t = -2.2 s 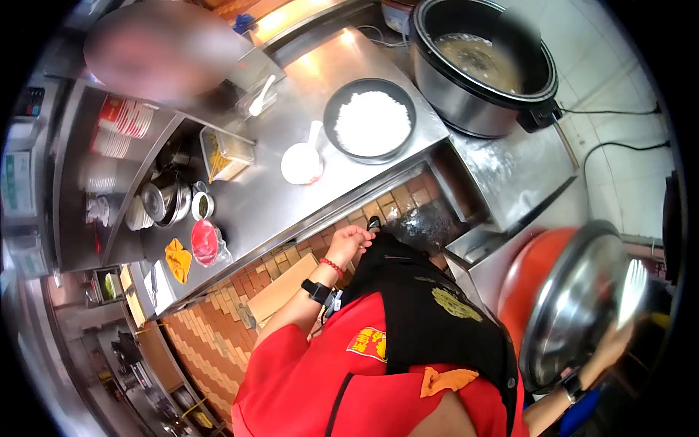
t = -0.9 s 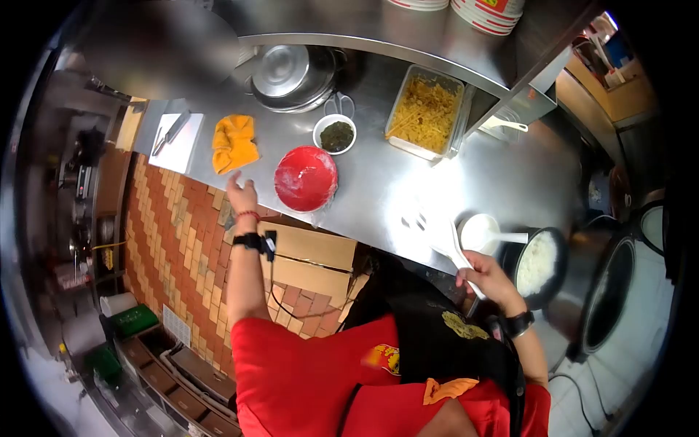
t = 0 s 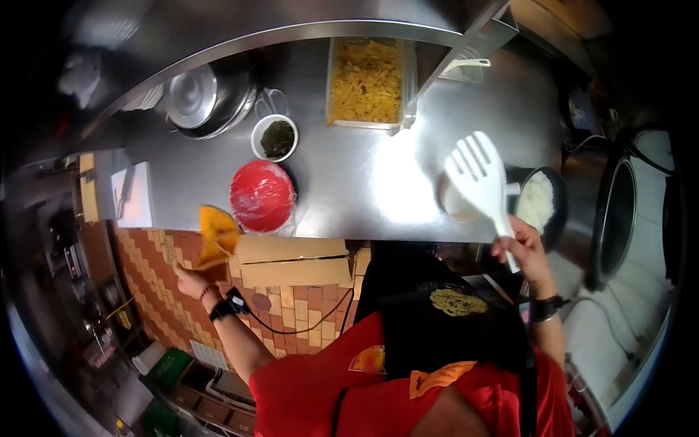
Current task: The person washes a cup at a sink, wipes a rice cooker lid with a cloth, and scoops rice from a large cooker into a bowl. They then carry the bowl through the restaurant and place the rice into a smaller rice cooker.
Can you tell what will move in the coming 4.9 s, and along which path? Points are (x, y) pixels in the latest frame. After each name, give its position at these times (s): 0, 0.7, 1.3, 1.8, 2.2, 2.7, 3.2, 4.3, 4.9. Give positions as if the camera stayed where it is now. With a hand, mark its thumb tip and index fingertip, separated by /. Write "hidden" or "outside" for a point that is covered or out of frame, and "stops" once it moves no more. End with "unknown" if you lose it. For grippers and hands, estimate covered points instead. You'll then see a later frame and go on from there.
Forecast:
white slotted spatula: (486, 191) (299, 194) (477, 170) (476, 120) (470, 122) stops
yellow cloth: (216, 235) (296, 245) (405, 230) (424, 214) (419, 227) (489, 287) (531, 424) (508, 434) (558, 399)
red plastic-wrapped bowl: (262, 197) (273, 198) (441, 164) (449, 116) (452, 117) (452, 117) (452, 117) hidden hidden
left hand: (180, 259)/(192, 265) (275, 222)/(282, 222) (415, 180)/(416, 186) (440, 137)/(438, 145) (409, 176)/(414, 181) (497, 300)/(503, 298) (507, 435)/(511, 434) (528, 423)/(528, 421) (527, 422)/(529, 421)
right hand: (498, 237)/(490, 220) (342, 190)/(330, 175) (523, 178)/(515, 166) (519, 127)/(513, 127) (519, 127)/(511, 127) (486, 284)/(477, 281) (523, 418)/(530, 409) (506, 425)/(509, 423) (555, 394)/(562, 388)

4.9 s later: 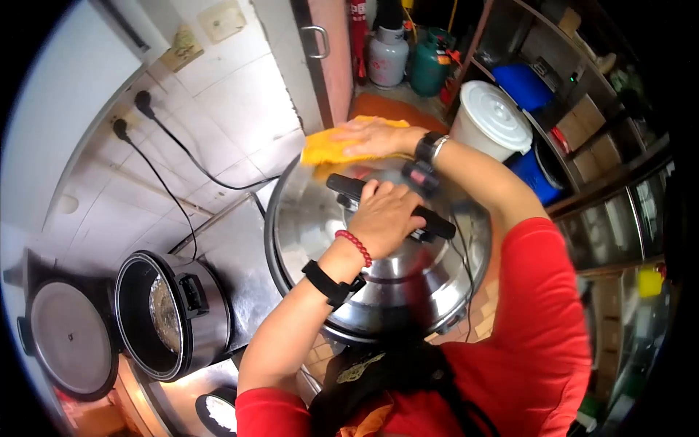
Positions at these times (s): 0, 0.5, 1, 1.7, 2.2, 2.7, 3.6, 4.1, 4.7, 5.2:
yellow cloth: (341, 145) (463, 242) (357, 244) (470, 235) (397, 293) (344, 287) (331, 177) (322, 290) (406, 391) (507, 281)
left hand: (423, 223)/(422, 208) (426, 221)/(423, 208) (418, 229)/(428, 205) (420, 221)/(423, 202) (420, 276)/(418, 228) (376, 304)/(353, 267) (332, 175)/(329, 149) (339, 303)/(322, 274) (382, 374)/(386, 362) (336, 419)/(330, 404)
right hand: (342, 161)/(326, 144) (452, 272)/(462, 241) (331, 285)/(332, 256) (462, 241)/(469, 216) (365, 330)/(352, 309) (389, 216)/(380, 189) (387, 218)/(375, 189) (384, 218)/(372, 191) (411, 343)/(404, 304) (534, 273)/(535, 250)

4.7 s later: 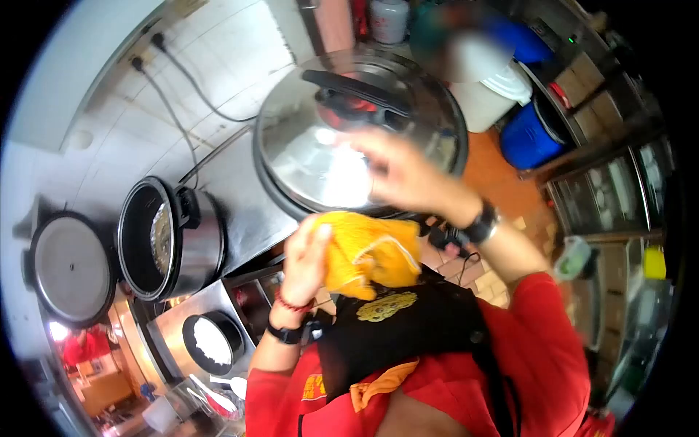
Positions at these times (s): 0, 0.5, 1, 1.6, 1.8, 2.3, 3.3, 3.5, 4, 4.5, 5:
yellow cloth: (366, 253) (468, 138) (444, 102) (447, 125) (480, 107) (445, 187) (388, 159) (440, 91) (352, 208) (345, 282) (283, 355)
left hand: (336, 222)/(344, 216) (297, 301)/(294, 287) (310, 217)/(309, 192) (397, 93)/(388, 91) (393, 94)/(385, 93) (394, 94)/(388, 96) (393, 92)/(388, 82) (392, 91)/(386, 81) (391, 90)/(383, 66) (244, 296)/(240, 282) (289, 402)/(292, 398)
right hand: (354, 166)/(343, 126) (494, 127)/(490, 106) (447, 122)/(445, 105) (435, 143)/(443, 126) (480, 104)/(484, 100) (431, 200)/(430, 189) (415, 190)/(408, 174) (445, 105)/(449, 92) (358, 253)/(351, 238) (335, 270)/(334, 267) (267, 366)/(265, 363)

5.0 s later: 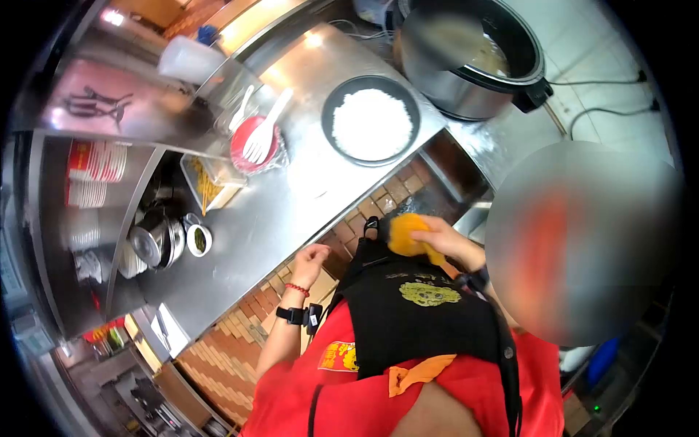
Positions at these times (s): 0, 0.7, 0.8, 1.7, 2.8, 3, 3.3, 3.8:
yellow cloth: (412, 236) (244, 206) stops
black inner pot of rice: (370, 121) (374, 122) (374, 122) (374, 127) (463, 341) (472, 386) (490, 410) (536, 408)
paper cup with white rice paddle: (309, 174) (309, 174) (309, 174) (329, 78) (488, 332) (499, 379) (516, 411) (559, 409)
left hand: (326, 248)/(328, 247) (296, 210)/(299, 217) (301, 192)/(303, 203) (314, 92)/(316, 99) (473, 326)/(466, 330) (492, 372)/(487, 371) (514, 403)/(510, 402) (559, 400)/(556, 400)
right hand: (411, 231)/(401, 221) (420, 128)/(431, 128) (411, 127)/(425, 130) (416, 125)/(424, 124) (489, 370)/(493, 369) (482, 415)/(484, 415) (490, 431)/(490, 433) (531, 425)/(531, 427)

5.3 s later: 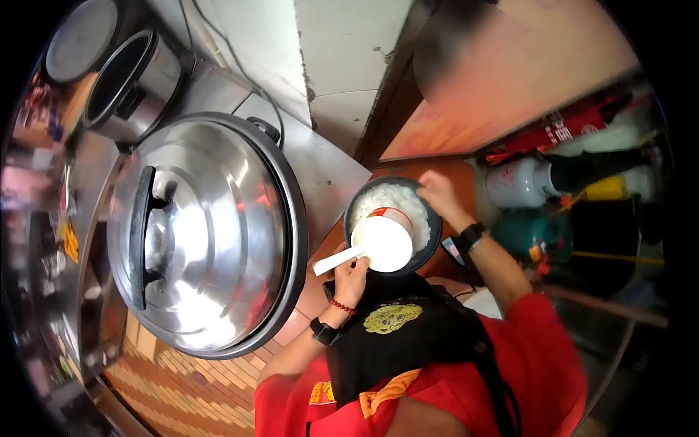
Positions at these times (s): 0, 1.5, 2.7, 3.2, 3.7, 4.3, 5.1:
black inner pot of rice: (393, 222) (372, 200) (381, 172) (399, 174) (406, 171) (415, 178) (527, 138)
paper cup with white rice paddle: (383, 240) (366, 290) (388, 264) (418, 242) (369, 199) (361, 183) (479, 138)
door with poster and metal handle: (502, 76) (505, 104) (551, 227) stops
left hand: (363, 257)/(365, 254) (348, 311)/(336, 286) (371, 280)/(368, 252) (405, 257)/(400, 232) (361, 217)/(358, 207) (350, 191)/(353, 198) (470, 134)/(471, 137)
right hand: (418, 188)/(420, 184) (473, 77)/(463, 90) (382, 186)/(385, 188) (396, 186)/(395, 186) (399, 182)/(400, 182) (413, 182)/(414, 182) (507, 174)/(509, 178)

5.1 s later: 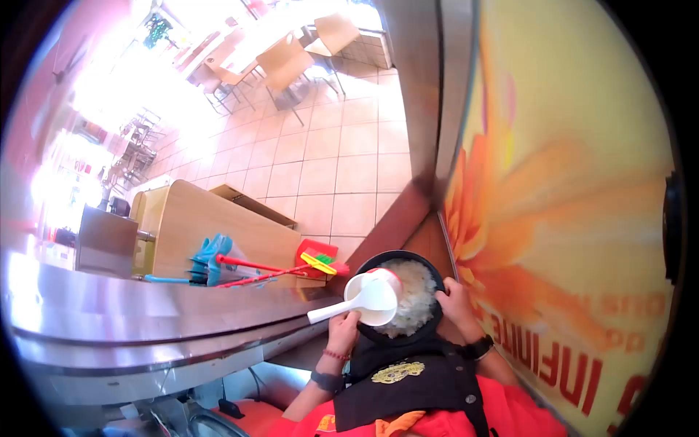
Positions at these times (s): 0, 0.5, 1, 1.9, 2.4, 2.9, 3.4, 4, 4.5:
black inner pot of rice: (399, 296) (320, 116) (244, 61) (182, 86) (167, 107) (155, 127) (137, 132) (125, 143) (117, 163)
paper cup with white rice paddle: (372, 297) (356, 141) (276, 90) (186, 113) (164, 131) (151, 150) (137, 152) (131, 160) (129, 180)
left hand: (357, 311)/(363, 308) (329, 154)/(334, 161) (264, 101)/(269, 105) (183, 117)/(185, 117) (162, 131)/(165, 134) (147, 152)/(150, 155) (135, 153)/(137, 154) (129, 160)/(131, 161) (130, 176)/(131, 178)
right hand: (439, 290)/(446, 290) (415, 160)/(416, 157) (314, 74)/(317, 77) (208, 89)/(212, 88) (180, 104)/(183, 105) (159, 122)/(161, 122) (148, 132)/(151, 131) (137, 150)/(139, 149) (131, 170)/(132, 166)

